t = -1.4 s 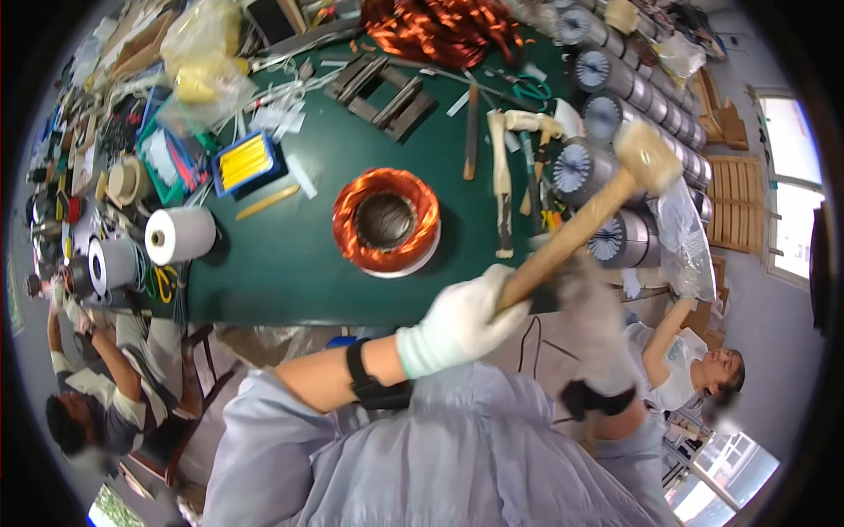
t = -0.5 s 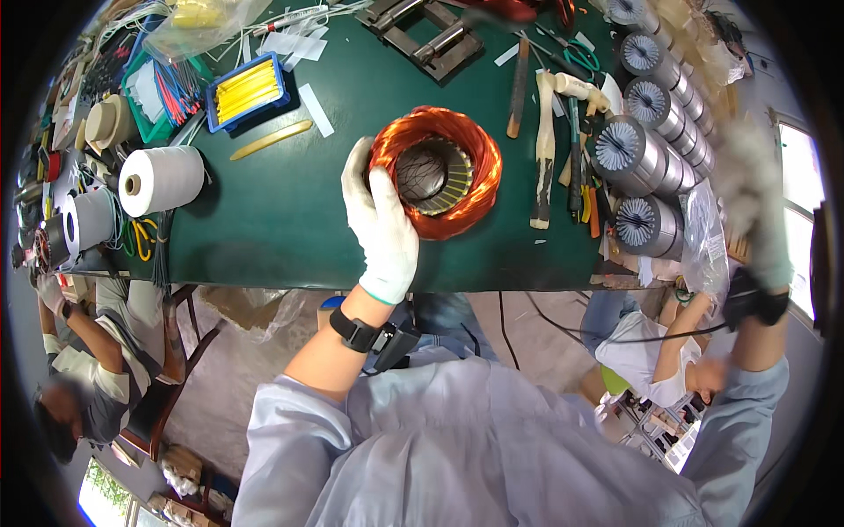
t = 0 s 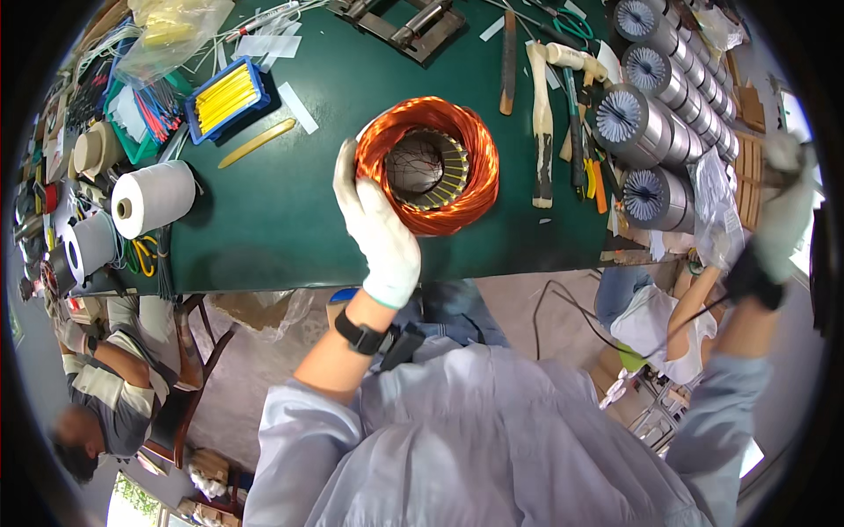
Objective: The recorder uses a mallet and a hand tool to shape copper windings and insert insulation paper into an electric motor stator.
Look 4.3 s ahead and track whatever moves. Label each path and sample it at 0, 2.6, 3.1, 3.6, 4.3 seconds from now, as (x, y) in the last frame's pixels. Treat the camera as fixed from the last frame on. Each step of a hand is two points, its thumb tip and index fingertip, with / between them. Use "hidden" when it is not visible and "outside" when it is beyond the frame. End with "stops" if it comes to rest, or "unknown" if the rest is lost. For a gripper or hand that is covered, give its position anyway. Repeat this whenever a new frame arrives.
stator with copper windings: (426, 166) (409, 174) (419, 165) (422, 159) (418, 164)
wooden-handled mallet: (778, 161) hidden hidden (498, 223) (591, 158)
left hand: (367, 177)/(350, 145) (360, 180)/(339, 147) (356, 170)/(347, 138) (370, 153)/(352, 122) (463, 214)/(444, 173)
right hand: (785, 177)/(765, 138) (725, 186)/(709, 160) (725, 181)/(709, 149) (579, 299)/(576, 294) (572, 218)/(589, 191)

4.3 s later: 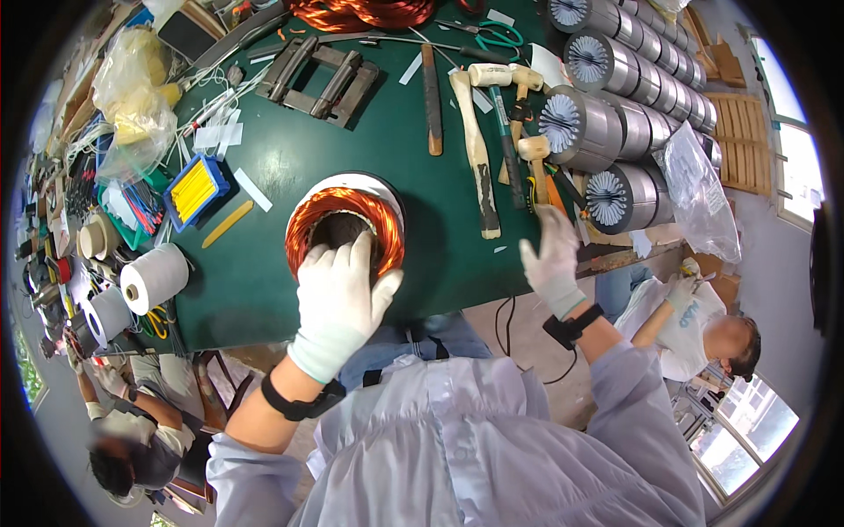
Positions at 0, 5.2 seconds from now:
wooden shaping stick with black tape: (475, 152) (390, 182)
right hand: (527, 240)/(540, 209) (427, 264)/(426, 204)

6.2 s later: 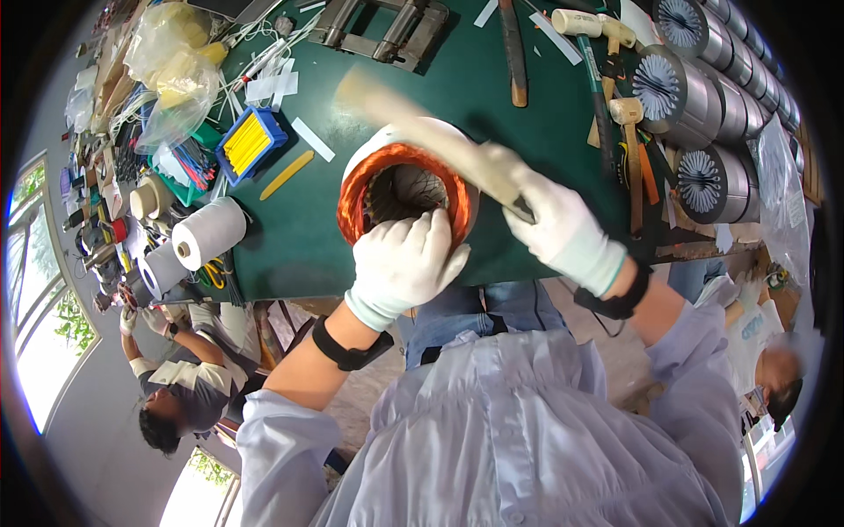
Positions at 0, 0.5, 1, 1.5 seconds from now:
wooden shaping stick with black tape: (442, 142) (523, 130) (658, 146) (577, 124)
round white base pad: (429, 128) (411, 126) (424, 127) (468, 142)
left hand: (454, 245)/(437, 210) (461, 252)/(439, 209) (476, 238)/(445, 199) (458, 235)/(435, 201)
right hand: (506, 207)/(502, 168) (538, 224)/(541, 132) (674, 163)/(626, 146) (546, 172)/(538, 144)

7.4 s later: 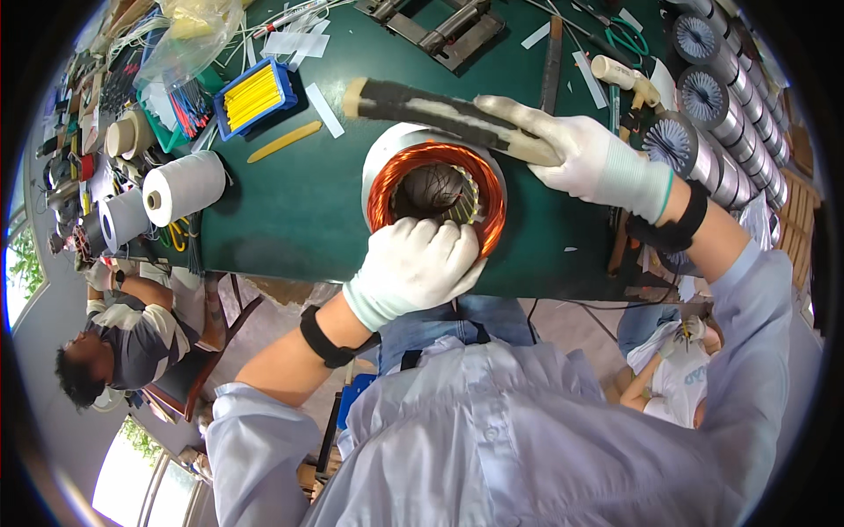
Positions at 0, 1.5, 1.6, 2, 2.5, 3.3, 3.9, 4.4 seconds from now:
stator with copper windings: (435, 195) (431, 242) (431, 242) (431, 242) (442, 201) (427, 196) (425, 194) (430, 189)
wooden shaping stick with black tape: (455, 121) (488, 240) (504, 161) (547, 97) (507, 186) (505, 95) (483, 141) (574, 42)
round white base pad: (389, 137) (360, 204) (360, 204) (360, 204) (449, 129) (451, 130) (402, 136) (439, 120)
left hand: (473, 260)/(465, 228) (486, 336)/(503, 316) (481, 335)/(500, 316) (479, 326)/(501, 310) (482, 239)/(469, 204) (478, 254)/(460, 212) (480, 244)/(464, 203) (480, 254)/(467, 203)
right hand: (558, 137)/(504, 103) (533, 286)/(515, 256) (553, 245)/(544, 207) (563, 208)/(569, 151) (526, 246)/(558, 189) (579, 167)/(568, 117) (553, 169)/(527, 121) (585, 103)/(572, 43)

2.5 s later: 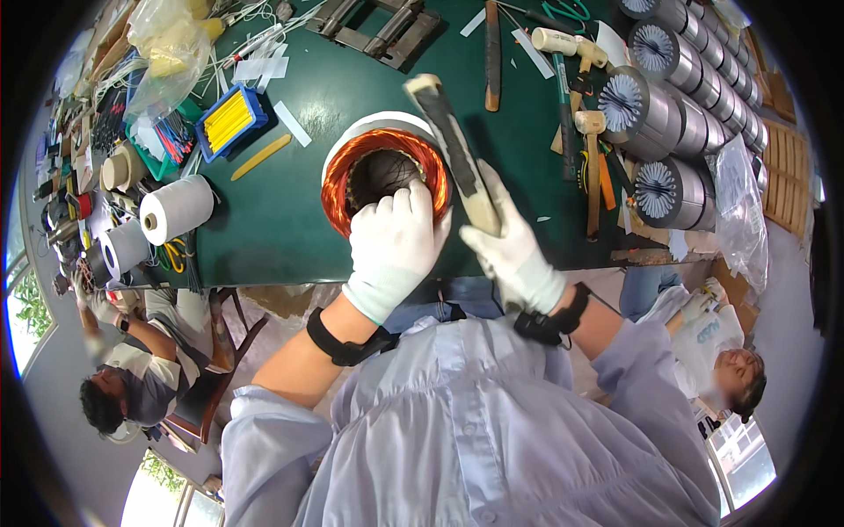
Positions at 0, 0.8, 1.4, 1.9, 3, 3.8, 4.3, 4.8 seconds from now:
stator with copper windings: (385, 179) (370, 177) (373, 178) (380, 175) (403, 185) (459, 169) stops
wooden shaping stick with black tape: (462, 165) (447, 82) (434, 130) (503, 22) (459, 92) (491, 118) stops
round white base pad: (382, 117) (384, 118) (349, 133) (382, 115) (365, 125) (364, 168) stops
blue chair with patterned cushion: (308, 350) (308, 350) (308, 350) (308, 350) (308, 350) (402, 344) (340, 375) (368, 345)
left hand: (441, 215)/(420, 183) (435, 227)/(409, 190) (436, 218)/(413, 181) (438, 227)/(415, 182) (375, 247)/(378, 219) (389, 383)/(387, 379) (384, 257)/(379, 247) (378, 342)/(379, 329)
right hand: (480, 213)/(497, 151) (512, 127)/(493, 84) (491, 135)/(452, 96) (509, 68)/(484, 18) (499, 114)/(474, 60) (527, 237)/(522, 228) (559, 289)/(553, 270) (523, 279)/(518, 263)

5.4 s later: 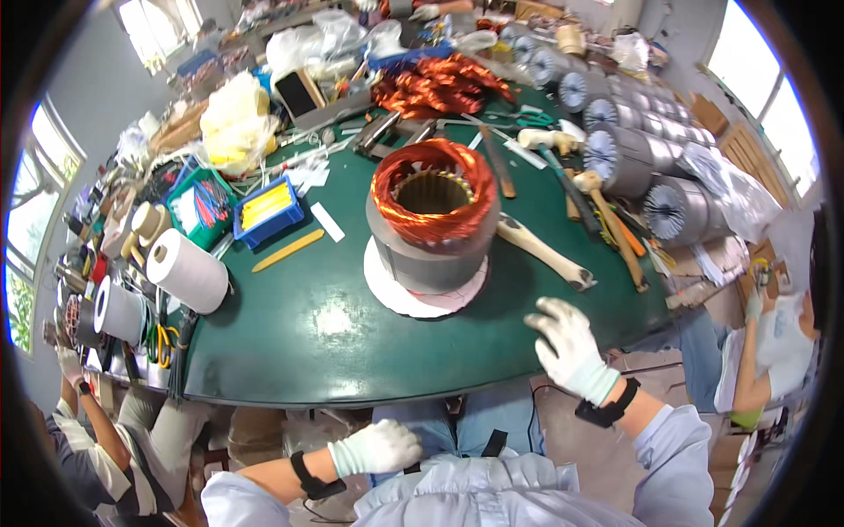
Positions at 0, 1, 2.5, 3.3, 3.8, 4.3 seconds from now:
stator with copper windings: (433, 217) (417, 223) (437, 253) stops
round white base pad: (422, 302) (422, 302) (414, 334) (381, 311) stops
left hand: (406, 454)/(406, 448) (361, 228)/(370, 228) (550, 425)/(585, 411) (347, 371)/(347, 351) stops
right hand: (542, 344)/(534, 323) (470, 211)/(450, 206) (510, 282)/(492, 267) (531, 180)/(533, 180) (528, 161)/(535, 158) (532, 178)/(533, 169)

